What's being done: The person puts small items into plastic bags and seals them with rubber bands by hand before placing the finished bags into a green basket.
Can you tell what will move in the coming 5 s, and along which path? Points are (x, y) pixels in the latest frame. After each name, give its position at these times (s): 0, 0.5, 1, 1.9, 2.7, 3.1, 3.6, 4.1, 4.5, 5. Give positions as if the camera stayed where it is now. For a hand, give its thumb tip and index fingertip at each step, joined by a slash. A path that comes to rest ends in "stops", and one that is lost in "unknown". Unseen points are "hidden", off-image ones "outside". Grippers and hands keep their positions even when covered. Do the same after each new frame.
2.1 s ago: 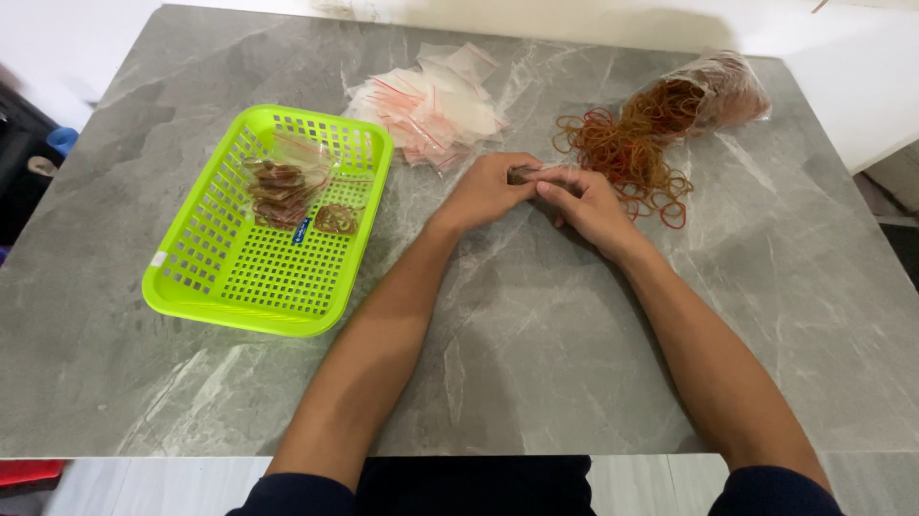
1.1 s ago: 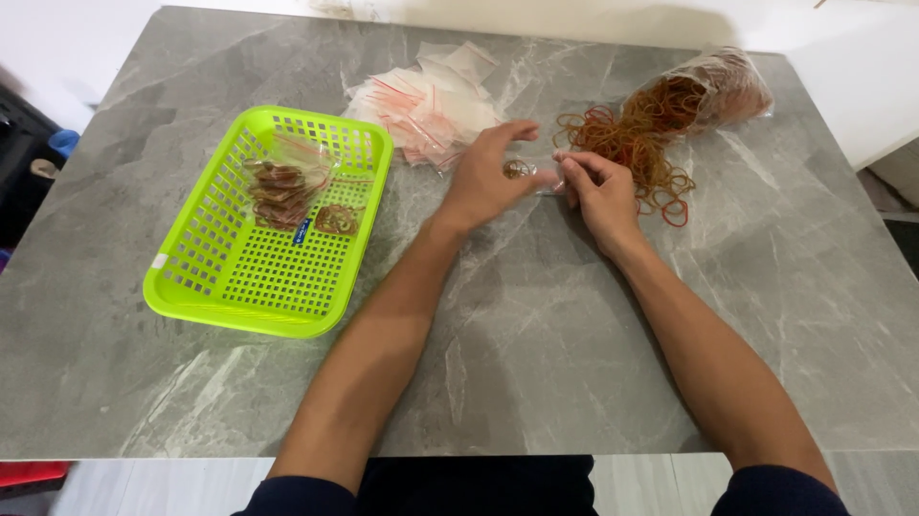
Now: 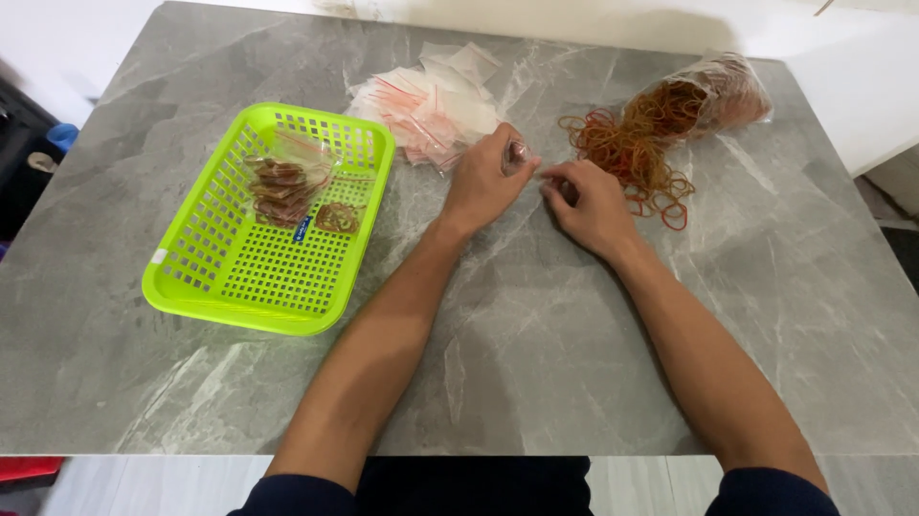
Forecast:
small clear zip bag of rubber bands: (517, 155) (517, 159) (527, 168) (536, 180) (545, 193) (533, 177) (534, 187) (537, 197) (532, 188) (533, 183)
left hand: (537, 165)/(520, 154) (546, 172)/(528, 156) (542, 174)/(532, 167) (543, 185)/(529, 175) (532, 203)/(552, 173) (533, 190)/(534, 170) (529, 191)/(538, 167) (523, 202)/(551, 170) (525, 195)/(543, 166) (526, 193)/(539, 164)
right hand: (545, 192)/(543, 177) (548, 187)/(557, 178) (559, 183)/(560, 180) (557, 166)/(562, 166) (535, 217)/(544, 223) (539, 191)/(527, 179) (542, 204)/(524, 190) (530, 221)/(534, 218) (533, 213)/(526, 209) (541, 202)/(529, 197)

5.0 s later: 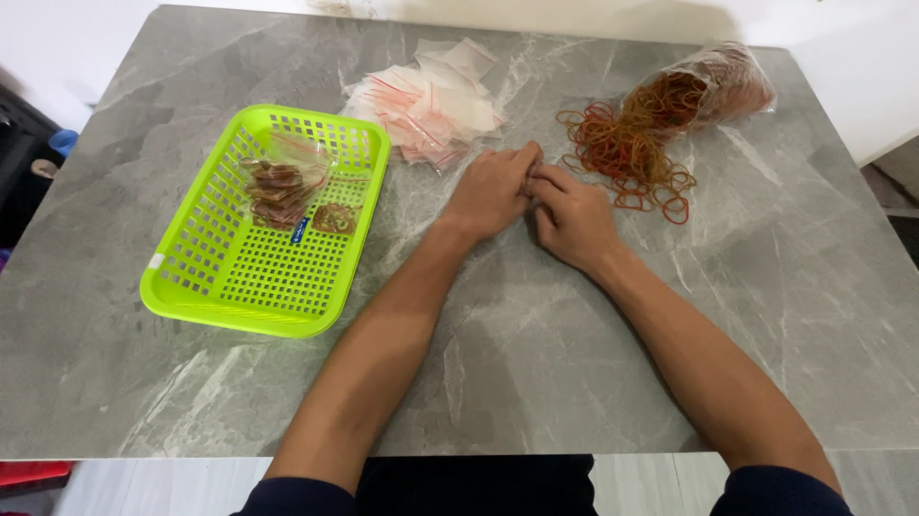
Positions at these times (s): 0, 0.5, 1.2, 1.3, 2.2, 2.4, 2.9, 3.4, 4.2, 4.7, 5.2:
small clear zip bag of rubber bands: (531, 179) (535, 181) (543, 156) (543, 155) (545, 162) (545, 164) (548, 167) (538, 167) (546, 166) (552, 167) (535, 168)
left hand: (525, 189)/(537, 160) (532, 190)/(546, 163) (546, 172)/(542, 149) (546, 170)/(542, 150) (542, 172)/(541, 159) (539, 179)/(542, 166) (548, 162)/(542, 171) (532, 167)/(530, 155) (540, 173)/(532, 164) (542, 164)/(536, 171) (544, 158)/(528, 127)
right hand: (539, 199)/(526, 194) (530, 212)/(533, 208) (562, 163)/(547, 157) (563, 165)/(552, 159) (557, 182)/(540, 155) (555, 185)/(534, 154) (559, 163)/(545, 160) (568, 150)/(582, 134) (547, 169)/(558, 162) (565, 156)/(561, 162) (570, 153)/(555, 150)

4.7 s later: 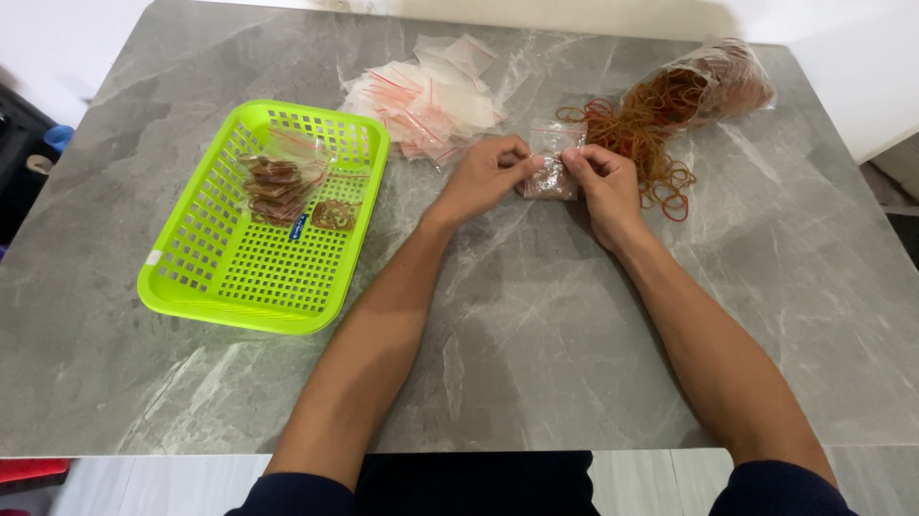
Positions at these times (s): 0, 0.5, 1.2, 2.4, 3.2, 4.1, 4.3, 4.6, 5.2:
small clear zip bag of rubber bands: (551, 162) (535, 163) (520, 149) (508, 149) (526, 170) (535, 185) (540, 184) (524, 164) (528, 167)
small bunch of rubber bands: hidden hidden hidden (631, 154) (548, 170) hidden hidden hidden hidden
left hand: (542, 159)/(535, 166) (543, 153)/(527, 122) (553, 167)/(529, 128) (536, 151)/(512, 150) (538, 176)/(524, 169) (528, 192)/(544, 159) (523, 191)/(548, 167) (526, 174)/(525, 156) (524, 178)/(531, 157)
right hand: (565, 151)/(561, 157) (570, 147)/(555, 145) (583, 141)/(541, 158) (618, 141)/(622, 142) (548, 171)/(558, 168) (527, 211)/(527, 210) (524, 220)/(530, 215) (529, 199)/(519, 173) (521, 209)/(517, 187)

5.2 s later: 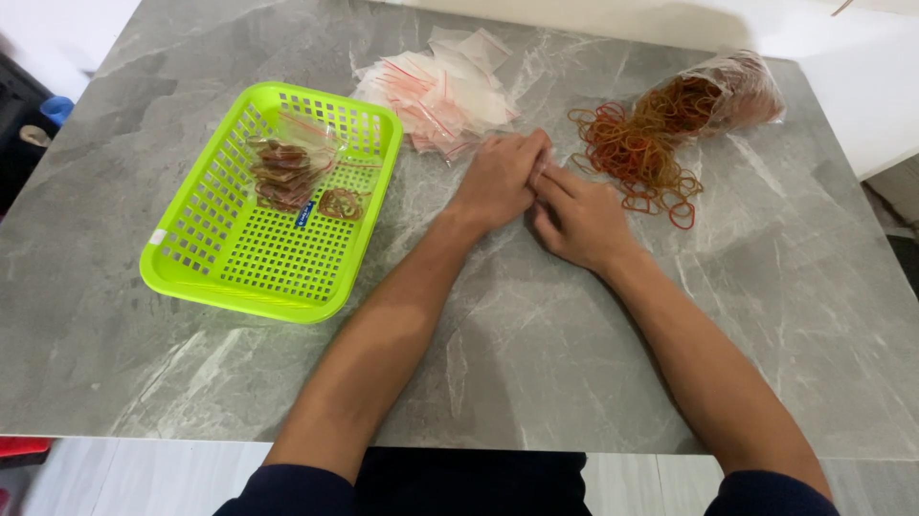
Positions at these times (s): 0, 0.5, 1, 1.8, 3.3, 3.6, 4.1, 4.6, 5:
small clear zip bag of rubber bands: (541, 166) (541, 166) (548, 176) (553, 177) (550, 166) (548, 157) (557, 173) (561, 172) (547, 156)
left hand: (536, 177)/(545, 156) (525, 176)/(538, 153) (529, 183)/(556, 149) (545, 190)/(554, 151) (540, 140)/(542, 144) (536, 134)/(536, 134) (551, 148)/(546, 148) (552, 140)/(549, 138) (534, 131)/(532, 127)
right hand: (533, 208)/(530, 186) (538, 203)/(532, 183) (532, 213)/(542, 203) (548, 187)/(541, 169) (563, 163)/(566, 166) (551, 170)/(558, 162) (541, 180)/(551, 175) (576, 155)/(562, 172) (575, 157)/(566, 166)

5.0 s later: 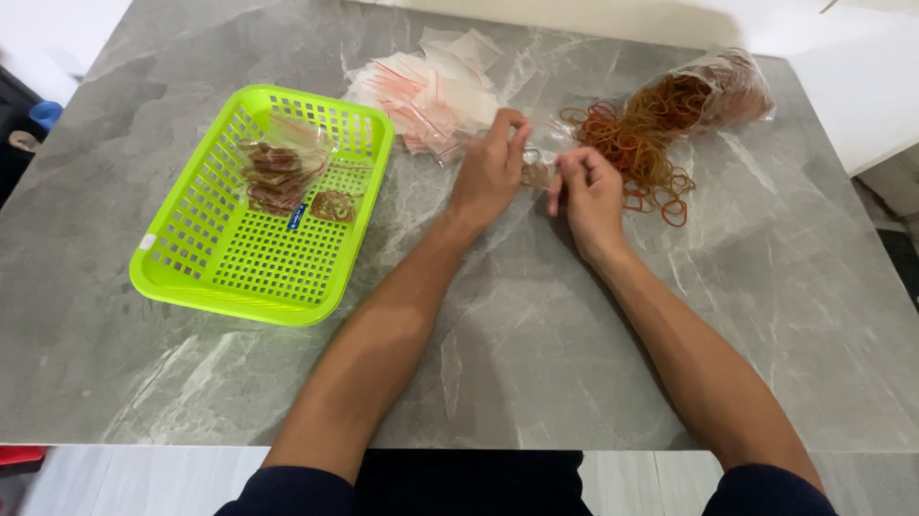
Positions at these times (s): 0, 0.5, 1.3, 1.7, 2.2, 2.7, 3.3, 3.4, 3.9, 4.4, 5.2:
small clear zip bag of rubber bands: (540, 155) (545, 166) (552, 188) (552, 195) (554, 186) (550, 182) (548, 188) (547, 188) (549, 176) (553, 184) (324, 151)
left hand: (526, 129)/(524, 126) (537, 136)/(535, 131) (551, 145)/(548, 153) (554, 151)/(553, 162) (557, 154)/(550, 152) (552, 151)/(551, 150) (558, 156)/(555, 158) (557, 155)/(555, 157) (549, 147)/(548, 147) (553, 154)/(555, 155) (556, 166)/(544, 169)
right hand: (568, 155)/(558, 165) (550, 162)/(547, 169) (567, 151)/(562, 157) (565, 152)/(559, 162) (570, 154)/(572, 157) (567, 157)/(571, 158) (562, 157)/(563, 161) (562, 157)/(562, 161) (556, 157)/(554, 165) (554, 165)/(554, 171) (351, 141)/(359, 131)

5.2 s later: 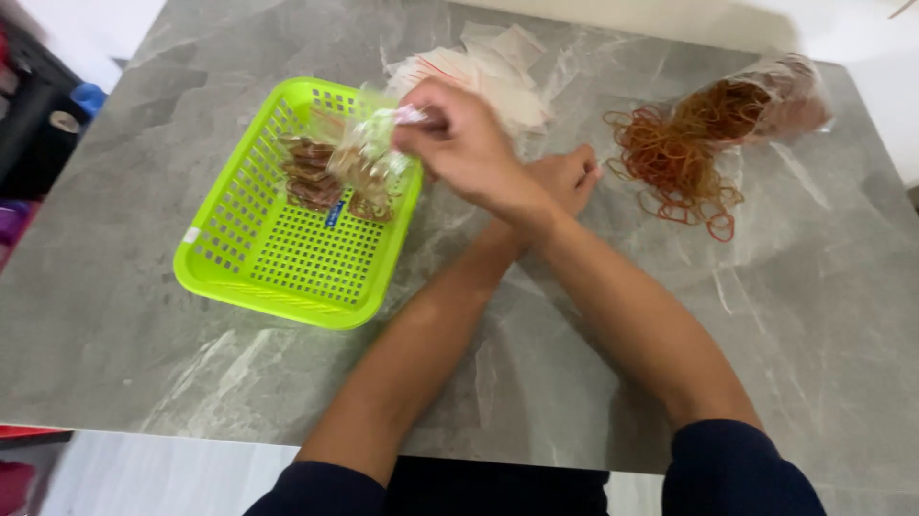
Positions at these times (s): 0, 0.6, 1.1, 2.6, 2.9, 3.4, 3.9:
left hand: (599, 173)/(587, 175) (593, 174)/(582, 183) (593, 182)/(583, 187) (590, 186)/(586, 188) stops
right hand: (398, 140)/(407, 130) (334, 179)/(365, 199) (310, 196)/(297, 125) (320, 185)/(300, 153) (316, 162)/(301, 143) (309, 190)/(307, 160) (315, 183)/(327, 156)

